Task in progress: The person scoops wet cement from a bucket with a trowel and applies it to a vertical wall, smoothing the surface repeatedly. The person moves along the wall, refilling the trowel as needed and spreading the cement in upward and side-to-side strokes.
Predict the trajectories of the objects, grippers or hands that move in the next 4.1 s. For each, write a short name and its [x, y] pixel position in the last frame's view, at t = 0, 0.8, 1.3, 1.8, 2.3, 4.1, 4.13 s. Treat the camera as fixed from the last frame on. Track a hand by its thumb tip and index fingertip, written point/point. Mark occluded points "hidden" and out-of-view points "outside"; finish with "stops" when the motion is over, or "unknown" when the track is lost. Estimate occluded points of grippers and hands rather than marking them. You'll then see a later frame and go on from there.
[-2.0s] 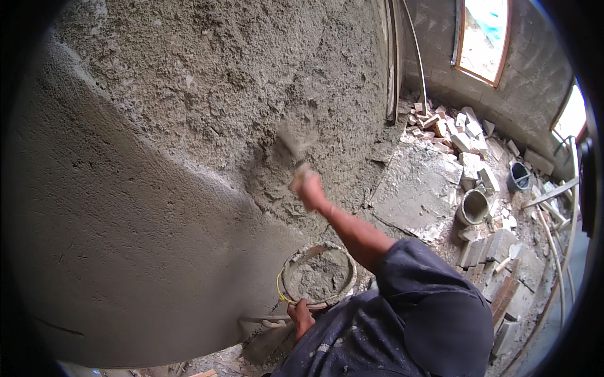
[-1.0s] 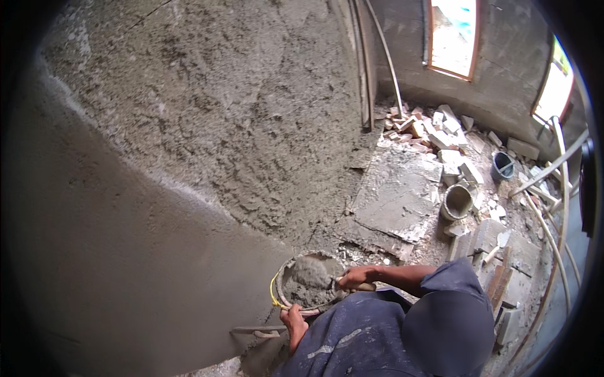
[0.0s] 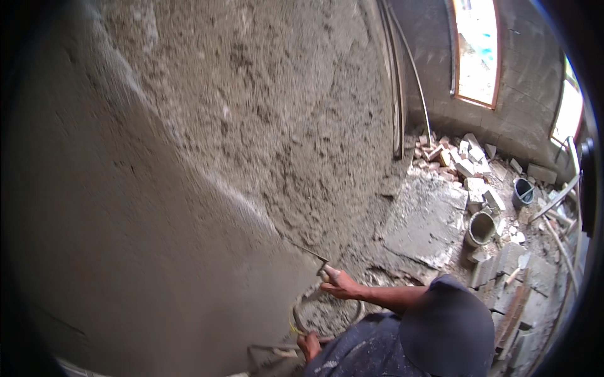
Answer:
trowel with wooden handle: [316, 256] [350, 305] [429, 133] [303, 226] [362, 313] [331, 335] [322, 333]
cement bucket with yellow handle: [327, 312] [335, 305] [323, 316] [320, 319] [345, 306] [301, 331] [303, 330]
left hand: [315, 336]/[311, 335] [319, 328]/[315, 330] [308, 335]/[305, 337] [309, 339]/[309, 341] [334, 325]/[334, 327] [280, 341]/[277, 339] [282, 339]/[279, 338]
right hand: [323, 283]/[324, 275] [368, 311]/[369, 314] [401, 158]/[404, 156] [312, 247]/[317, 242] [374, 313]/[375, 312] [329, 338]/[332, 334] [329, 340]/[332, 336]

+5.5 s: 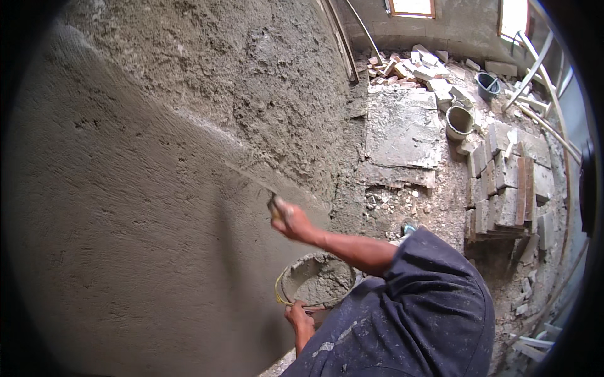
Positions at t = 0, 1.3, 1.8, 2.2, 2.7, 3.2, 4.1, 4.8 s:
trowel with wooden handle: [266, 188] [295, 173] [254, 162] [423, 121] [292, 177] [315, 163] [312, 135] [328, 76]
cement bucket with yellow handle: [318, 284] [329, 304] [324, 291] [327, 287] [322, 288] [332, 299] [330, 284] [328, 282]
left hand: [301, 300]/[296, 297] [325, 338]/[323, 333] [313, 313]/[311, 314] [310, 310]/[307, 309] [307, 311]/[304, 311] [329, 334]/[327, 329] [325, 313]/[324, 313] [321, 308]/[318, 307]
right hand: [276, 208]/[275, 213] [286, 180]/[286, 185] [255, 180]/[251, 183] [394, 125]/[399, 125] [283, 203]/[289, 200] [302, 169]/[302, 172] [297, 139]/[297, 142] [320, 91]/[317, 88]

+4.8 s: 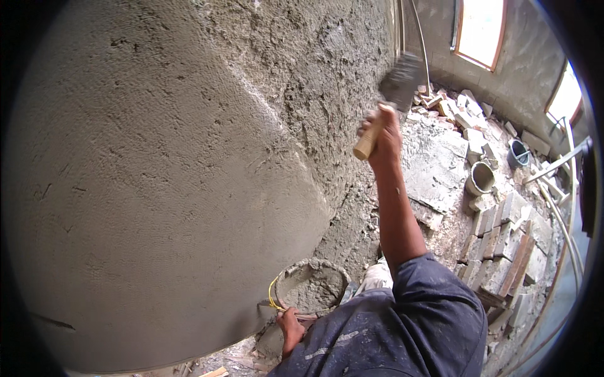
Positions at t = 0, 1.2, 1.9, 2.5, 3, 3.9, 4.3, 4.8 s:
trowel with wooden handle: [395, 96] [290, 143] [352, 258] [366, 272] [370, 232] [282, 234] [319, 289] [314, 299]
cement bucket with yellow handle: [312, 289] [307, 295] [351, 263] [361, 258] [336, 271] [291, 308] [306, 297] [302, 292]
left hand: [298, 312]/[294, 310] [290, 312]/[286, 312] [327, 279]/[323, 276] [337, 276]/[334, 275] [312, 287]/[307, 286] [269, 322]/[265, 320] [285, 313]/[282, 312] [279, 309]/[275, 304]
right hand: [383, 108]/[379, 103] [276, 165]/[275, 169] [366, 273]/[366, 271] [382, 279]/[376, 277] [384, 248]/[378, 251] [278, 263]/[280, 249] [334, 300]/[335, 297] [325, 308]/[330, 310]

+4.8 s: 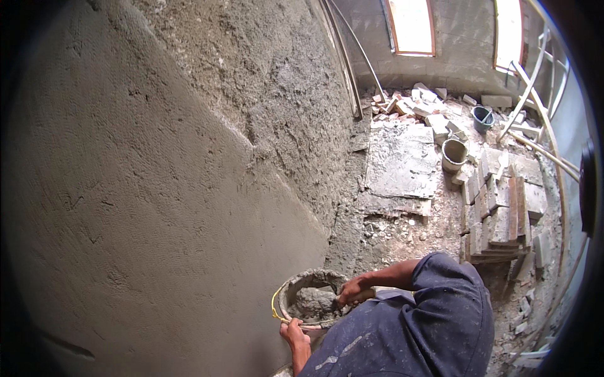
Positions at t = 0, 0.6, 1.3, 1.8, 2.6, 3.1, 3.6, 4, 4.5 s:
trowel with wooden handle: [327, 301] [384, 98] [278, 177] [223, 106] [327, 245] [358, 242] [351, 265] [338, 217] [388, 47]
cement bucket with yellow handle: [314, 299] [309, 318] [309, 321] [310, 319] [323, 285] [348, 250] [342, 251] [328, 273] [320, 294]
left hand: [298, 321]/[292, 318] [294, 336]/[290, 333] [300, 342]/[296, 346] [300, 336]/[297, 340] [305, 309]/[301, 311] [332, 268]/[330, 270] [324, 275]/[322, 276] [309, 291]/[305, 293] [307, 314]/[302, 313]
right hand: [341, 306]/[346, 307] [335, 115]/[348, 108] [265, 181]/[263, 184] [219, 111]/[212, 119] [343, 255]/[335, 249] [375, 245]/[374, 246] [369, 264]/[372, 268] [357, 222]/[352, 233] [355, 55]/[363, 55]

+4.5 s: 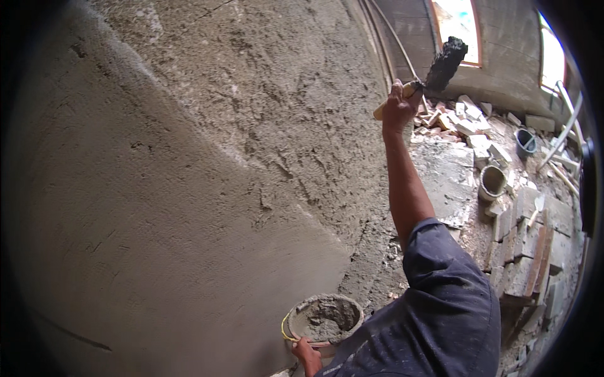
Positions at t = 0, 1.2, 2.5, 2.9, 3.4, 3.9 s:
trowel with wooden handle: [436, 77] [352, 301] [314, 258] [293, 220] [261, 194] [228, 176]
cement bucket with yellow handle: [325, 321] [345, 293] [323, 321] [320, 324] [319, 333] [321, 326]
left hand: [307, 338]/[304, 335] [323, 309]/[320, 307] [303, 339]/[300, 338] [302, 340]/[301, 340] [302, 348]/[300, 348] [301, 343]/[298, 340]
right hand: [396, 85]/[405, 84] [371, 306]/[369, 308] [315, 283]/[313, 274] [279, 224]/[276, 229] [254, 204]/[249, 210] [223, 211]/[227, 211]

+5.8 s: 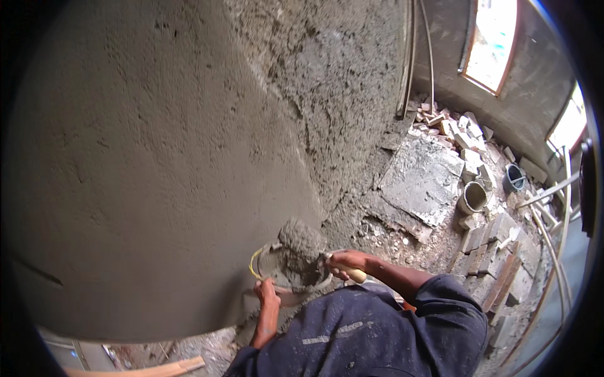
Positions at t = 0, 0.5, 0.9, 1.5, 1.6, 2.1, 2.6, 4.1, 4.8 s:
trowel with wooden handle: [313, 249] [476, 88] [253, 183] [308, 271] [316, 257] [327, 262] [301, 267] [304, 163] [249, 124]
cement bucket with yellow handle: [293, 269] [282, 285] [278, 283] [304, 263] [304, 264] [305, 264] [293, 261] [270, 297] [272, 293]
left hand: [272, 279]/[269, 278] [261, 296]/[257, 294] [257, 295]/[254, 291] [286, 273]/[283, 270] [287, 273]/[284, 271] [294, 274]/[291, 274] [268, 276]/[266, 275] [255, 312]/[252, 312] [253, 306]/[250, 303]
right hand: [333, 260]/[328, 267] [424, 72]/[440, 75] [262, 206]/[263, 197] [326, 279]/[324, 277] [333, 270]/[331, 266] [339, 277]/[338, 276] [318, 281]/[316, 282] [288, 161]/[286, 162] [231, 176]/[231, 163]

